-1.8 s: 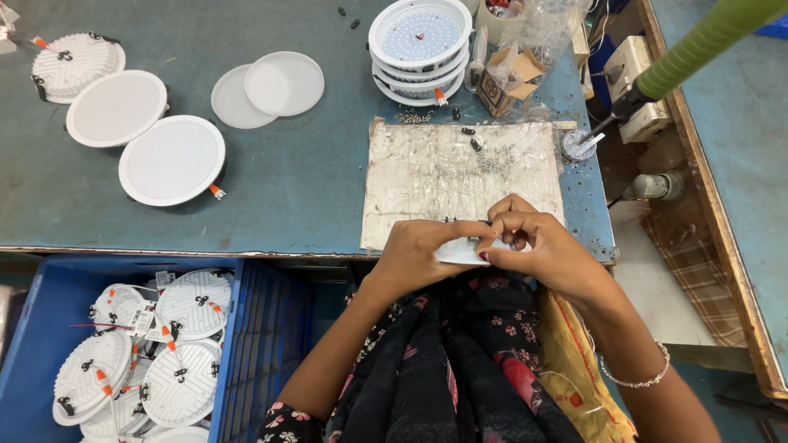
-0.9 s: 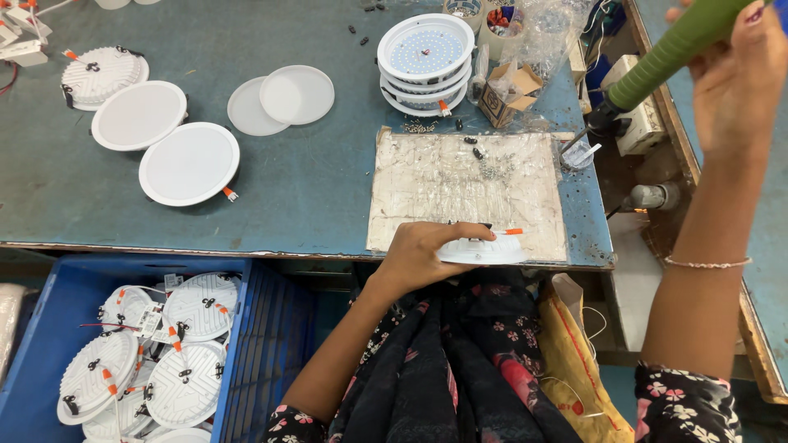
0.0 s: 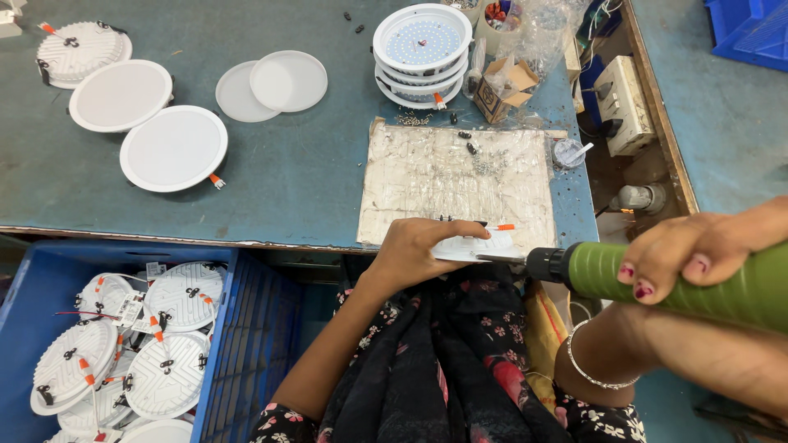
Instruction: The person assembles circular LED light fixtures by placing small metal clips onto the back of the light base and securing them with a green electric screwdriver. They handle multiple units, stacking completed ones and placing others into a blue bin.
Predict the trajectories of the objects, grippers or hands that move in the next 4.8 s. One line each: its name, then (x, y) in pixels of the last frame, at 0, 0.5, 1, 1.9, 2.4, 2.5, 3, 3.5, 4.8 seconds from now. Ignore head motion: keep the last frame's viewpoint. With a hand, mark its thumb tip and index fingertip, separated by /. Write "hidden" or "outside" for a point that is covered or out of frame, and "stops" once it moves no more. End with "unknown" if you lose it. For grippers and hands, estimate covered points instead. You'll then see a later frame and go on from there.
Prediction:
round white LED light fixture: (470, 246) (472, 246) (476, 246) (442, 222) (447, 218) (448, 219) (450, 242) (445, 245) (454, 239)
green electric screwdriver: (665, 276) (657, 267) (650, 268) (736, 143) (767, 36) stops
left hand: (474, 260)/(483, 233) (475, 263)/(485, 235) (485, 260)/(496, 231) (427, 213)/(416, 183) (407, 203)/(402, 181) (404, 201)/(399, 179) (454, 249)/(470, 201) (441, 248)/(441, 220) (448, 253)/(455, 234)
right hand: (742, 280)/(706, 265) (756, 249)/(712, 247) outside/(706, 248) outside/(755, 97) (483, 249)/(483, 227) (487, 250)/(490, 226) (485, 256)/(469, 219) (458, 250)/(458, 231) (483, 178)/(486, 175)

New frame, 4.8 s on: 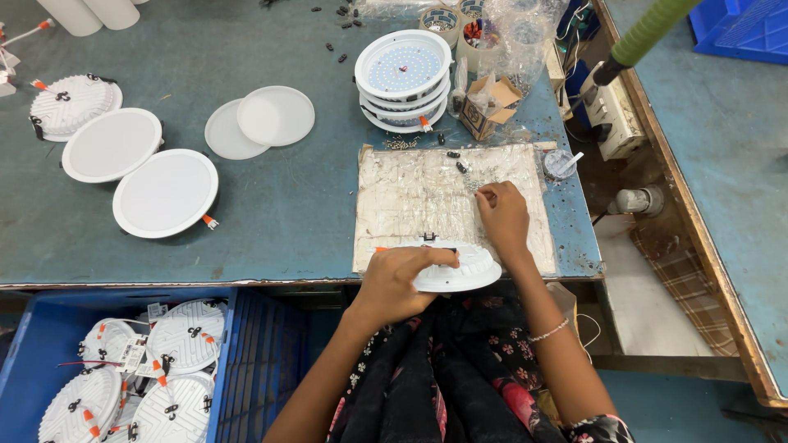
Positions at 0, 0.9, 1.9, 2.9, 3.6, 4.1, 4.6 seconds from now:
green electric screwdriver: (649, 31) (649, 31) (649, 31) (645, 88) (663, 235) (648, 265) (640, 261)
right hand: (478, 197)/(481, 194) (463, 283)/(459, 282) (459, 273)/(467, 275) (688, 115)/(677, 67) outside/(693, 212) outside/(684, 236) outside/(665, 233)

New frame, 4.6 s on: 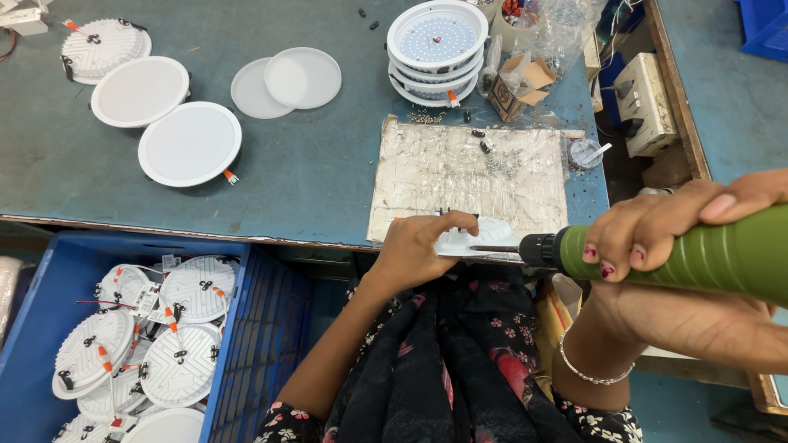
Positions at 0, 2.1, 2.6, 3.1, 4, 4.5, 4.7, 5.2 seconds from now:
round white LED light fixture: (465, 236) (331, 185) (157, 143) (155, 133) (191, 120) stops
green electric screwdriver: (671, 251) hidden (711, 107) stops
round white base with LED board: (437, 36) (437, 36) (437, 36) (437, 36) (439, 45) (436, 44) (439, 46) (449, 80)
left hand: (469, 248)/(471, 227) (367, 183)/(351, 152) (213, 162)/(221, 135) (220, 145)/(203, 119) (431, 59)/(405, 36) (439, 76)/(421, 64) (433, 55)/(412, 50) (424, 125)/(416, 101)

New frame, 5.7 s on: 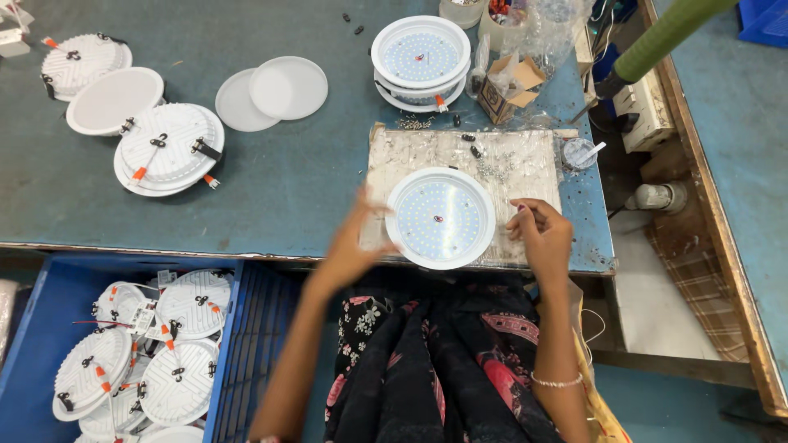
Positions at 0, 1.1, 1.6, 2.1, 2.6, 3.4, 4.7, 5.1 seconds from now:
round white base with LED board: (440, 218) (440, 218) (440, 218) (440, 218) (440, 218) (462, 216) (469, 213) (471, 217)
frosted round diffuser cover: (288, 87) (464, 248) (466, 252) (471, 264) (486, 269) (486, 286) (470, 232) (466, 229)
left hand: (400, 251)/(390, 212) (426, 259)/(425, 247) (431, 252)/(436, 243) (423, 247)/(430, 222) (399, 218)/(398, 210) (459, 198)/(440, 187) (463, 255)/(473, 208) (462, 244)/(471, 210)
right hand: (521, 209)/(512, 204) (495, 256)/(512, 212) (521, 259)/(522, 239) (517, 281)/(516, 265) (529, 307)/(523, 305) (525, 320)/(518, 307) (483, 239)/(489, 223) (481, 234)/(489, 224)

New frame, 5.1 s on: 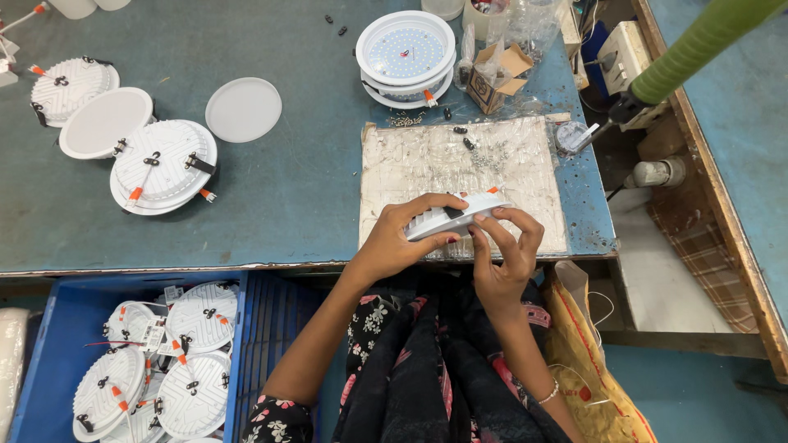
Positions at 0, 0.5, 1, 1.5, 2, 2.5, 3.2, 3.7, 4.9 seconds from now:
round white base with LED board: (456, 214) (440, 226) (454, 222) (470, 251) (462, 241) (455, 246) (465, 254) (471, 254) (451, 249)
frosted round diffuser cover: (461, 225) (439, 224) (454, 231) hidden hidden hidden hidden hidden hidden
left hand: (454, 241)/(460, 206) (405, 205)/(401, 178) (436, 223)/(414, 165) (468, 267)/(471, 212) (470, 269)/(455, 202) (453, 267)/(452, 233) (461, 274)/(465, 242) (465, 269)/(466, 240) (468, 271)/(473, 249)
right hand: (473, 229)/(479, 218) (475, 247)/(476, 222) (482, 248)/(498, 216) (466, 272)/(471, 239) (468, 213)/(478, 239) (463, 212)/(468, 242) (502, 190)/(483, 204) (503, 177)/(505, 171) (495, 262)/(482, 259)

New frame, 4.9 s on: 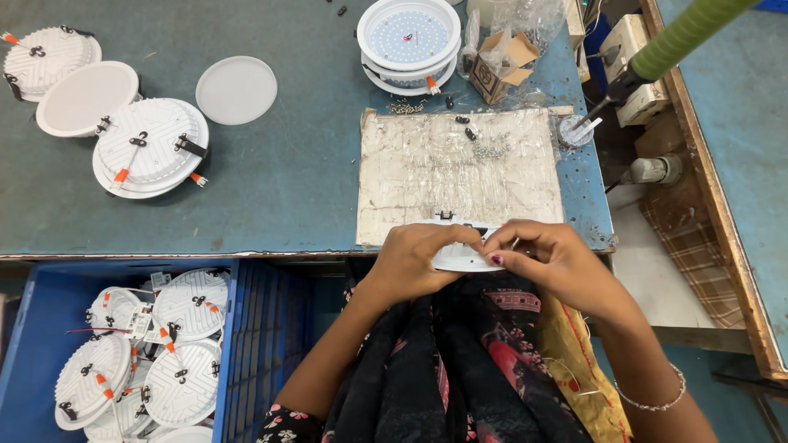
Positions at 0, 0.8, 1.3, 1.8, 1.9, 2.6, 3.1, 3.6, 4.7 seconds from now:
green electric screwdriver: (683, 34) (683, 34) (683, 34) (738, 25) (723, 28) outside (772, 315) (758, 301) hidden
round white base with LED board: (461, 247) (465, 246) (467, 248) (481, 249) (480, 249) (481, 247) (484, 247) (485, 246) (478, 244)
right hand: (498, 260)/(485, 256) (490, 252)/(485, 253) (489, 256)/(487, 252) (689, 63)/outside (721, 45)/outside outside/(785, 195) outside/(766, 201) outside/(732, 208) (754, 166)/(657, 193)

